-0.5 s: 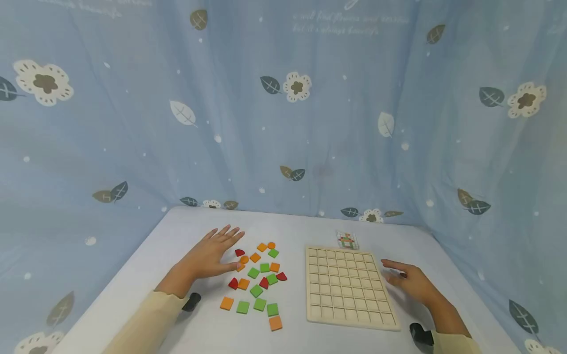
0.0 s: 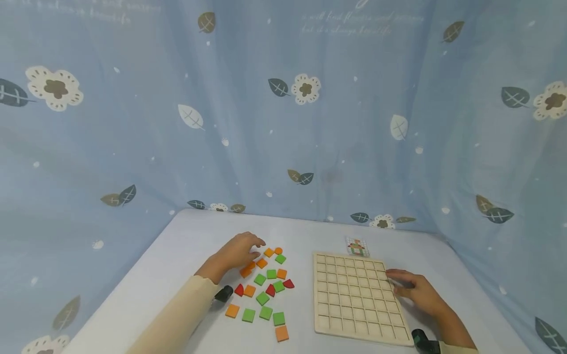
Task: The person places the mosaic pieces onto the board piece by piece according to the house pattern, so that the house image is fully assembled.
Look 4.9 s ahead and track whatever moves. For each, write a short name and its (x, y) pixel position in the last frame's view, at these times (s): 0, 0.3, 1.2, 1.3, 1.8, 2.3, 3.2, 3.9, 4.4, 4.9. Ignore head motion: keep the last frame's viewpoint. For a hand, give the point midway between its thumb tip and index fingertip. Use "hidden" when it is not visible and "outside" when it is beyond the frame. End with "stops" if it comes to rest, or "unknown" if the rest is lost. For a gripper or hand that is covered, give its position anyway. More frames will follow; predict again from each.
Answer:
round orange mosaic piece: (278, 251) (278, 251) (280, 250) (279, 250) (283, 248) (296, 246) (330, 254) (351, 258) (355, 259) (359, 261)
left hand: (259, 255) (271, 250) (278, 253) (278, 253) (282, 249) (295, 250) (330, 258) (352, 262) (358, 263) (362, 265)

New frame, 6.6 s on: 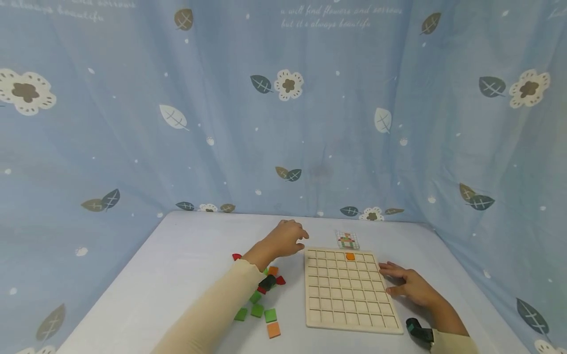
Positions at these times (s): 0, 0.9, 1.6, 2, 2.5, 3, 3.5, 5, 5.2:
round orange mosaic piece: hidden hidden (242, 262) (246, 255) (262, 250) (278, 250) (293, 249) (336, 255) (339, 254)
left hand: (304, 246) (255, 261) (241, 268) (245, 259) (262, 254) (278, 254) (293, 253) (337, 257) (340, 257)

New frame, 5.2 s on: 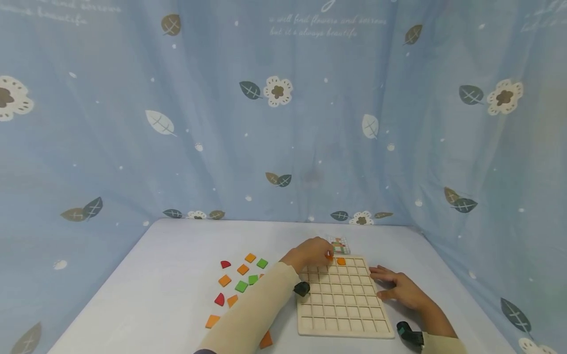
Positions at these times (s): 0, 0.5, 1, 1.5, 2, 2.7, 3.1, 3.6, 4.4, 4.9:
orange square mosaic piece: (250, 258) (250, 258) (250, 258) (250, 258) (250, 258) (250, 258) (250, 258) (250, 257) (256, 253) (270, 254)
left hand: (331, 263) (333, 263) (333, 263) (310, 260) (286, 261) (259, 258) (250, 259) (247, 258) (254, 256) (269, 256)

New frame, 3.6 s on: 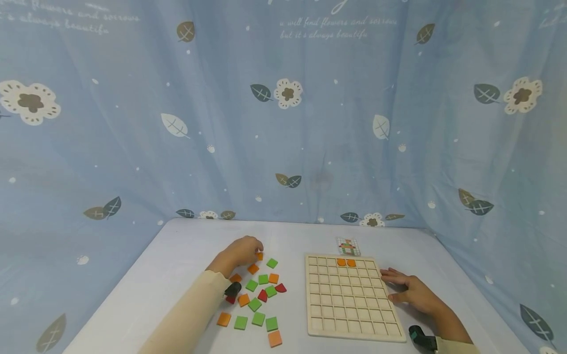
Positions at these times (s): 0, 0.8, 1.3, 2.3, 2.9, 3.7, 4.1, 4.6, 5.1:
orange square mosaic piece: (260, 257) (266, 253) (279, 255) (321, 254) (337, 263) (343, 268) stops
left hand: (257, 258) (264, 256) (278, 256) (322, 258) (338, 268) (346, 273) stops

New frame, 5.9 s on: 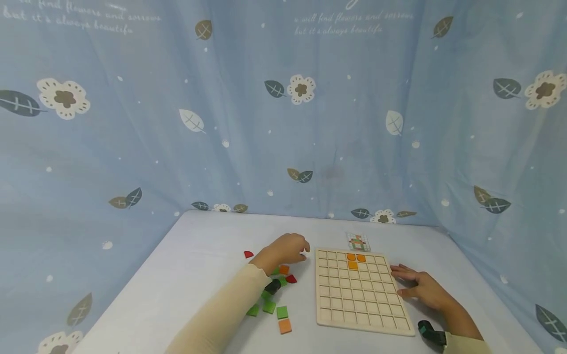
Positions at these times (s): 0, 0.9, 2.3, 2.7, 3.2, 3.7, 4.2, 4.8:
red quarter-circle mosaic piece: (248, 254) hidden (250, 252) (262, 253) (284, 254) (305, 258) (322, 259) (342, 262)
left hand: (306, 259) (266, 257) (248, 257) (260, 258) (283, 259) (304, 264) (322, 265) (344, 269)

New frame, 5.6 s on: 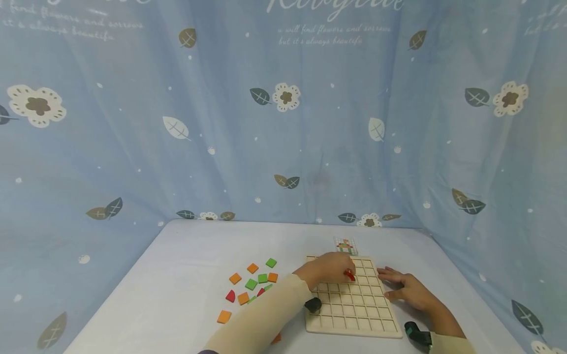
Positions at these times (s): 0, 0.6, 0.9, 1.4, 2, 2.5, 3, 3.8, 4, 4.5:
left hand: (351, 283) (354, 284) (354, 286) (354, 287) (331, 281) (306, 272) (282, 266) (271, 267) stops

